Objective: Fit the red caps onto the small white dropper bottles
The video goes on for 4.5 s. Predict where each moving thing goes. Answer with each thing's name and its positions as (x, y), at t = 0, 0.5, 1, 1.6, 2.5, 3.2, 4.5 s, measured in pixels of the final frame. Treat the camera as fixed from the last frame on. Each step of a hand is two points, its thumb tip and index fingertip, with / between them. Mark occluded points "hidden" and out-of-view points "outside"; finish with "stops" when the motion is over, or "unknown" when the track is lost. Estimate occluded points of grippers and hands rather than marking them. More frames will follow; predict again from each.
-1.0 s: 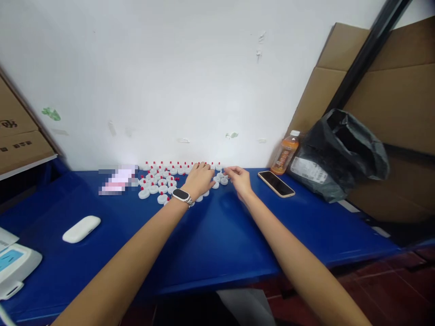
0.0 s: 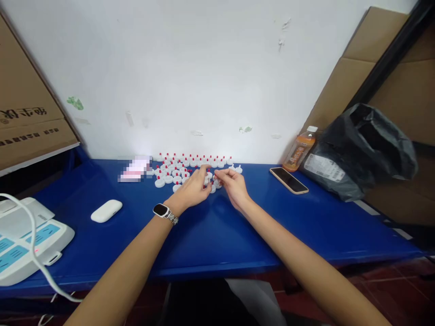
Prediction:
white dropper top: (207, 179) (213, 180) (214, 177) (225, 182) stops
white dropper top: hidden hidden hidden (229, 171) (189, 176) (192, 176) (199, 179)
small red cap: (215, 174) (214, 173) (215, 172) (226, 178) (226, 178) hidden hidden
small red cap: hidden hidden hidden hidden hidden (202, 161) (201, 174)
left hand: (212, 182)/(213, 169) (213, 185)/(218, 167) (216, 183)/(217, 160) (219, 176)/(221, 168) (195, 177)/(194, 177) (197, 179)/(198, 178) (204, 182)/(205, 177)
right hand: (215, 172)/(217, 176) (214, 173)/(216, 176) (219, 171)/(223, 174) (231, 169)/(230, 167) (208, 164)/(208, 166) (204, 161)/(203, 163) (202, 173)/(202, 176)

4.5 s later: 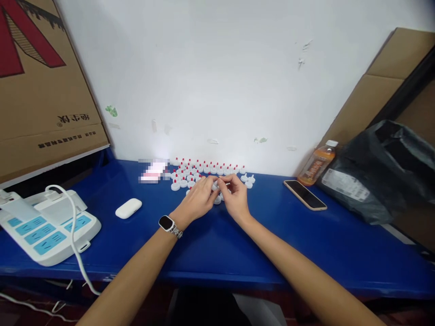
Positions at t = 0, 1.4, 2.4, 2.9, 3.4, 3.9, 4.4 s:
white dropper top: hidden (238, 174) (196, 181) (199, 180) (199, 180) (209, 184) (212, 184)
small red cap: hidden hidden hidden hidden (210, 172) (216, 177) (219, 178)
left hand: (220, 189)/(221, 183) (230, 182)/(231, 173) (204, 183)/(199, 184) (206, 184)/(203, 185) (206, 184)/(203, 184) (216, 188)/(212, 186) (217, 189)/(212, 189)
right hand: (219, 180)/(219, 183) (240, 173)/(239, 175) (210, 174)/(208, 173) (211, 171)/(213, 173) (210, 176)/(212, 174) (217, 173)/(219, 177) (218, 174)/(221, 179)

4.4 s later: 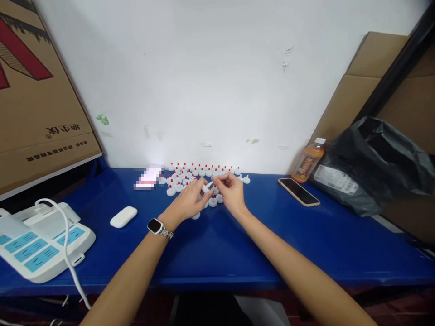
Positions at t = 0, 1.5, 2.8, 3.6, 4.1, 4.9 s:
white dropper top: hidden hidden (238, 179) (239, 178) (206, 176) (188, 187)
left hand: (212, 192)/(207, 192) (211, 193)/(207, 191) (203, 190)/(210, 188) (223, 182)/(230, 181) (210, 182)/(208, 177) (194, 192)/(191, 194)
right hand: (212, 177)/(215, 182) (210, 181)/(213, 186) (210, 181)/(208, 182) (239, 178)/(238, 175) (209, 167)/(210, 174) (200, 179)/(201, 180)

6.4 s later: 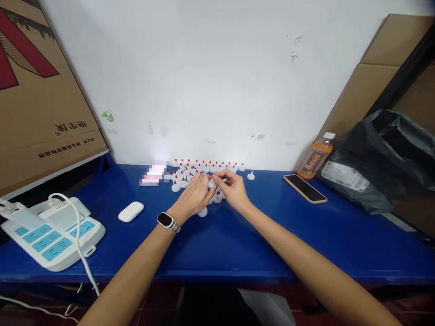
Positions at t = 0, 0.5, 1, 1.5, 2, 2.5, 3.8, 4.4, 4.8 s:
white dropper top: (251, 176) (251, 176) (247, 175) (244, 174) (199, 174) (195, 181) (207, 184) (208, 185) (211, 179)
small red cap: hidden hidden hidden hidden hidden (202, 172) (210, 177) (208, 177) (216, 173)
left hand: (216, 186)/(214, 183) (200, 180)/(201, 170) (221, 180)/(222, 177) (244, 176)/(243, 165) (205, 176)/(203, 171) (200, 184)/(199, 183) (210, 188)/(210, 185) (210, 188)/(211, 187) (213, 188)/(210, 171)
right hand: (214, 176)/(213, 178) (210, 179)/(207, 181) (244, 174)/(244, 172) (246, 169)/(245, 172) (217, 164)/(216, 168) (203, 175)/(203, 175) (211, 176)/(211, 175) (210, 177)/(213, 183) (217, 171)/(220, 173)

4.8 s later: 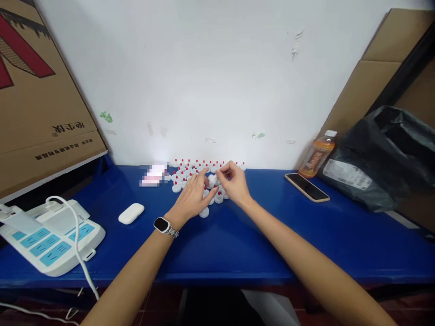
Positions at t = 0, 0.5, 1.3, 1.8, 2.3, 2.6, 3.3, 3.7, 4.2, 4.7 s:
white dropper top: hidden hidden hidden hidden hidden hidden (209, 189) (202, 197) (219, 189) (219, 194)
left hand: (215, 189)/(211, 171) (223, 207)/(220, 185) (216, 198)/(204, 174) (216, 187)/(206, 168) (217, 194)/(208, 172) (215, 191)/(212, 181) (208, 194)/(206, 186) (208, 193)/(206, 194) (216, 185)/(213, 190) (206, 177)/(205, 189)
right hand: (218, 170)/(221, 173) (211, 171)/(211, 171) (212, 194)/(214, 175) (213, 183)/(215, 170) (217, 188)/(219, 172) (219, 189)/(221, 173) (227, 191)/(224, 169) (219, 195)/(213, 182) (213, 193)/(213, 189) (218, 189)/(219, 197)

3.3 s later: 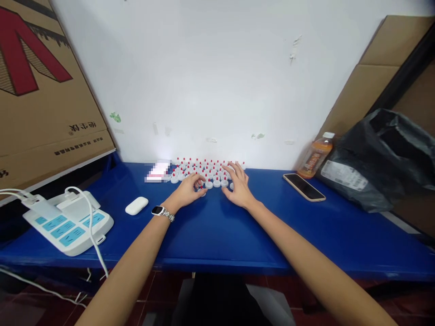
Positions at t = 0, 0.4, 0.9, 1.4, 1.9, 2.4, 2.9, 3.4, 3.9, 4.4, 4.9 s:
white dropper top: (209, 185) (202, 192) (217, 185) (217, 189) (217, 194) stops
white dropper top: hidden hidden hidden hidden hidden (210, 183) (218, 183) (216, 187) (226, 177) hidden hidden
left hand: (208, 189)/(206, 183) (207, 189)/(206, 190) (214, 181)/(212, 186) (205, 174)/(204, 185) (212, 196)/(213, 192) (212, 181)/(213, 179) (215, 181)/(214, 181) (215, 182)/(213, 188) (200, 170)/(199, 181) (210, 190)/(212, 187) (198, 181)/(200, 177)
right hand: (225, 188)/(223, 167) (217, 190)/(212, 179) (212, 189)/(212, 185) (216, 185)/(218, 192) (216, 191)/(216, 193) (217, 189)/(216, 184) (214, 186)/(212, 174) (218, 182)/(216, 189) (221, 181)/(221, 178) (219, 185)/(220, 185) (220, 195)/(217, 191)

